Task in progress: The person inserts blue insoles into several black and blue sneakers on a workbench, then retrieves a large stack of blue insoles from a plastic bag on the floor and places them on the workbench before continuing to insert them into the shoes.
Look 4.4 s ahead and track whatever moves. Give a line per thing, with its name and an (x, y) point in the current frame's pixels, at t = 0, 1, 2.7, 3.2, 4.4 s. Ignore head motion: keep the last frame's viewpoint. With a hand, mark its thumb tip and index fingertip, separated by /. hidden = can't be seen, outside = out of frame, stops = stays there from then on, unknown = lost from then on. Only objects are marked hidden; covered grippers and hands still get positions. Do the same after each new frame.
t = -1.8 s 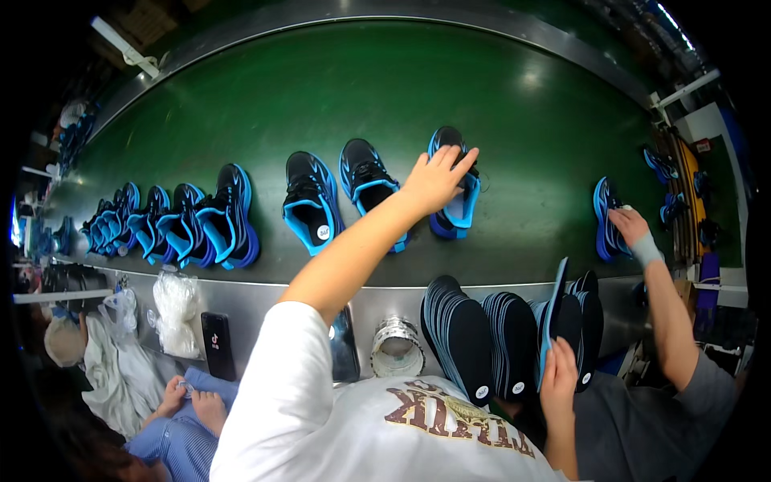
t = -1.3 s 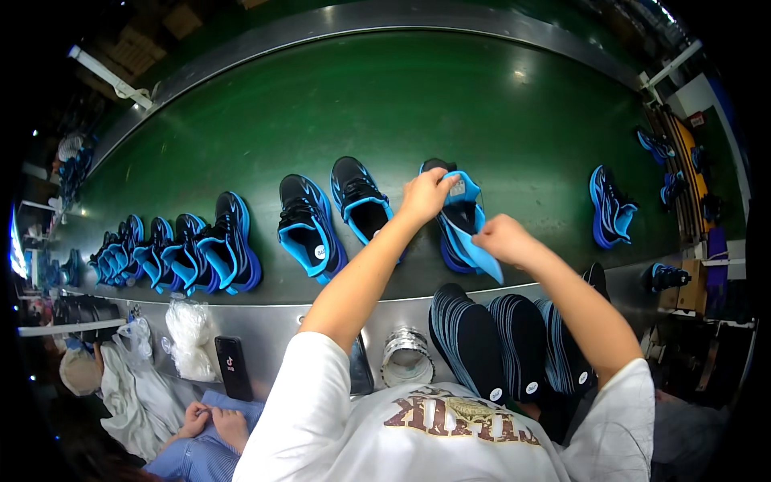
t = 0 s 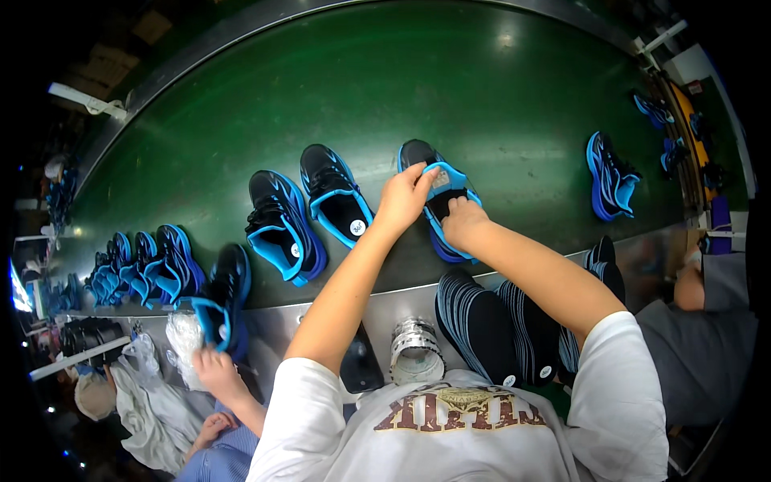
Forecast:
black and blue sneaker: (438, 201) (457, 202) (435, 196) (433, 205) (427, 196)
black and blue sneaker: (610, 176) (610, 176) (610, 176) (534, 178) (508, 188)
blue insole with black top: (447, 207) (471, 204) (438, 200) (445, 214) (431, 210)
left hand: (435, 172)/(427, 179) (451, 170)/(441, 151) (402, 170)/(402, 149) (413, 185)/(416, 176) (496, 147)/(482, 166)
right hand: (452, 229)/(453, 224) (464, 220)/(453, 205) (577, 211)/(593, 189) (539, 219)/(544, 205) (540, 218)/(540, 216)

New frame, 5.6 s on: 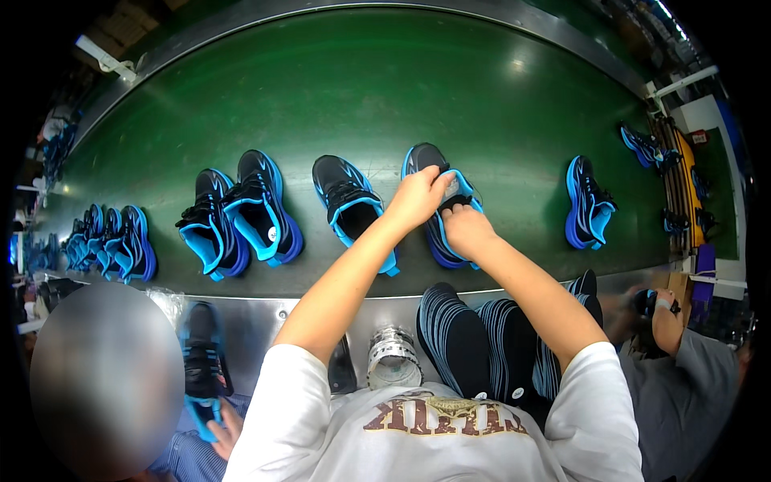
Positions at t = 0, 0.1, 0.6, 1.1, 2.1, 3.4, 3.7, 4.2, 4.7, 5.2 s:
black and blue sneaker: (588, 202) (588, 202) (588, 202) (588, 202) (588, 202) (587, 203) (532, 196) (539, 214) (512, 203) (510, 215)
blue insole with black top: (454, 208) (455, 210) (452, 211) (451, 214) (448, 221) (444, 228) (434, 224) (453, 220) stops
blue insole with black top: hidden hidden hidden hidden hidden hidden hidden hidden (589, 310) (517, 222)
left hand: (451, 174)/(433, 187) (450, 175)/(433, 188) (450, 177)/(432, 188) (461, 191)/(445, 176) (450, 179)/(447, 164) (429, 196)/(422, 181) (411, 197)/(408, 188) (446, 158)/(440, 171) (527, 197)/(522, 173) (523, 184)/(500, 193)
right hand: (452, 224)/(451, 219) (452, 223)/(451, 217) (454, 234)/(453, 229) (436, 227)/(426, 213) (461, 261)/(459, 243) (582, 233)/(593, 229) (515, 234)/(518, 228) (538, 360)/(558, 340) (590, 332)/(588, 326) (517, 235)/(520, 234)

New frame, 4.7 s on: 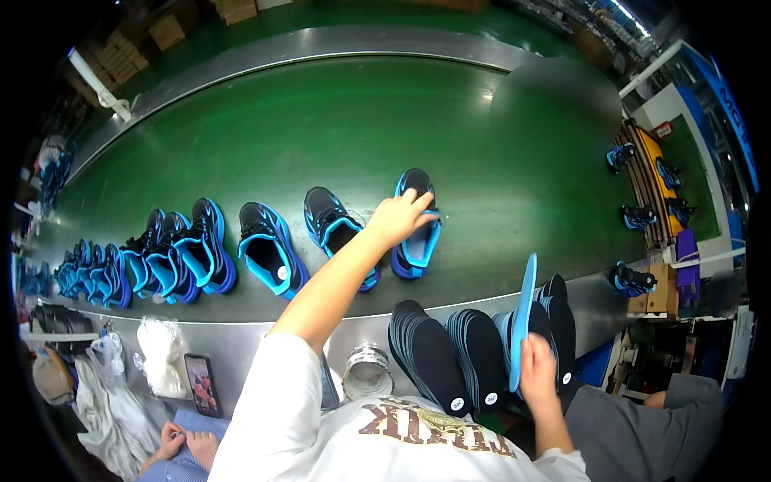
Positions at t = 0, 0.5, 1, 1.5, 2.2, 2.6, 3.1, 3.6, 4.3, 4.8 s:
black and blue sneaker: (416, 224) (420, 237) (416, 238) (411, 238) (413, 240) (412, 238) (408, 240) (408, 236) (402, 232) (402, 232)
black and blue sneaker: hidden hidden hidden hidden (557, 219) (557, 219) (557, 219) (566, 221) (461, 225) (459, 225)
blue insole with black top: (523, 321) (431, 243) (429, 246) (419, 245) (422, 246) (423, 252) (418, 256) (413, 248) (409, 242) (409, 242)
left hand: (432, 216)/(425, 194) (429, 205)/(413, 218) (426, 210)/(415, 223) (419, 211)/(407, 225) (417, 215)/(406, 220) (411, 228)/(413, 218) (401, 246)/(403, 237) (392, 229)/(396, 221) (392, 203)/(385, 215) (473, 210)/(461, 196)
right hand: (523, 342)/(522, 337) (432, 255)/(438, 255) (435, 268)/(440, 265) (417, 255)/(422, 254) (426, 267)/(427, 263) (420, 281)/(429, 276) (431, 296)/(433, 289) (567, 249)/(582, 237) (471, 286)/(476, 262) (485, 390)/(496, 364)

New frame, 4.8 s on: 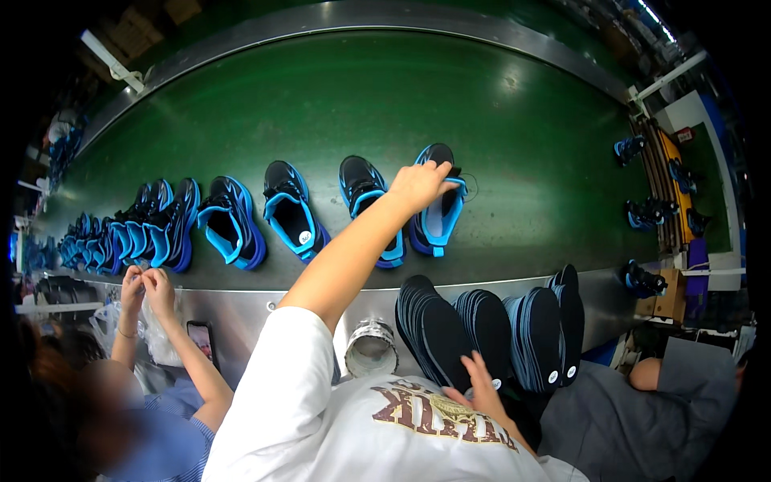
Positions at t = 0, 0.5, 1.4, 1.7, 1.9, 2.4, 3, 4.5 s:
black and blue sneaker: (437, 201) (450, 213) (443, 212) (440, 211) (439, 212) (440, 213) (440, 214) (427, 210)
blue insole with black top: (446, 341) (469, 225) (456, 217) (450, 216) stops
left hand: (455, 185)/(443, 168) (450, 173)/(436, 191) (452, 183)/(440, 193) (447, 183)/(436, 196) (446, 184)/(436, 197) (444, 185)/(433, 198) (446, 182)/(437, 187) (413, 176)/(410, 188)
right hand: (449, 390)/(464, 363) (484, 242)/(487, 243) (452, 235)/(456, 235) (449, 228)/(451, 227) (453, 234)/(457, 233) (448, 235)/(450, 231) (454, 237)/(451, 233) (567, 382)/(593, 381)

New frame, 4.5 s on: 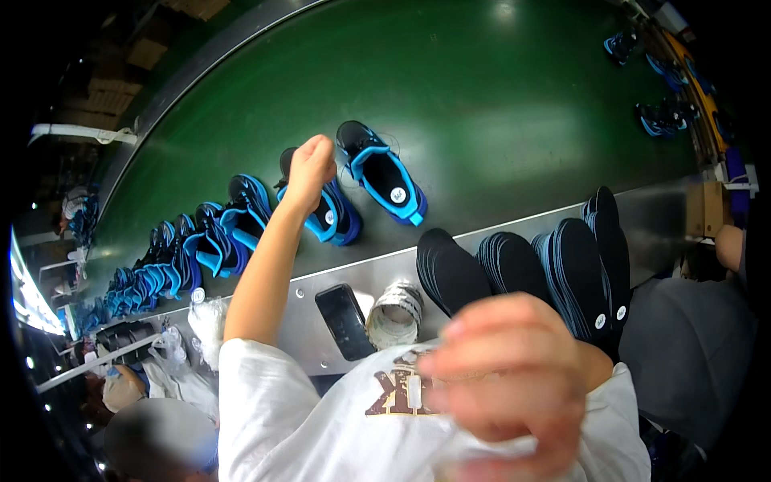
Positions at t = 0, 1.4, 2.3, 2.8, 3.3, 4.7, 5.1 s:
clear plastic bag of insoles: hidden (488, 435) (488, 435) (491, 440) (485, 424) (502, 444) (502, 444)
small stack of blue and black insoles: hidden hidden (502, 441) (502, 441) (502, 441) (515, 451) (521, 443)
left hand: (327, 152)/(329, 164) (487, 349)/(499, 341) (522, 471)/(525, 471) (520, 449)/(518, 449) (513, 422)/(516, 420) (510, 452)/(507, 450) (517, 441)/(513, 440)
right hand: (427, 412)/(427, 436) (502, 439)/(503, 428) (487, 473)/(485, 469) (486, 453)/(488, 453) (478, 437)/(477, 436) (508, 454)/(511, 447) (506, 438)/(503, 436)

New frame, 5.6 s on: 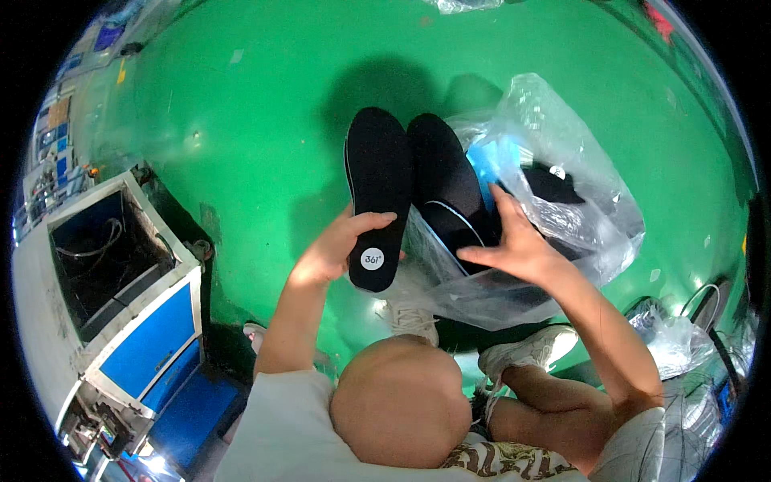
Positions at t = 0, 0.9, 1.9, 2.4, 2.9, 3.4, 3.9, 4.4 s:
clear plastic bag of insoles: (536, 217) (536, 217) (536, 217) (528, 214) (544, 205) (532, 212) (546, 202) (546, 202)
small stack of blue and black insoles: (377, 196) (377, 237) (391, 265) (405, 188) (405, 178) (312, 170) (381, 156) (352, 169)
thick stack of blue and black insoles: (448, 193) (430, 236) (438, 230) (500, 147) (503, 139) (531, 158) (519, 149) (602, 158)
left hand: (387, 217)/(395, 217) (369, 236)/(389, 238) (388, 252)/(409, 254) (384, 169)/(412, 168) (376, 162)/(404, 162) (321, 168)/(328, 168) (395, 214)/(396, 175) (368, 195)/(377, 163)
right hand: (466, 255)/(494, 187) (436, 303)/(463, 226) (448, 285)/(470, 223) (477, 229)/(515, 170) (478, 222)/(526, 157) (525, 200)/(537, 153) (509, 217)/(557, 137) (646, 156)/(604, 130)

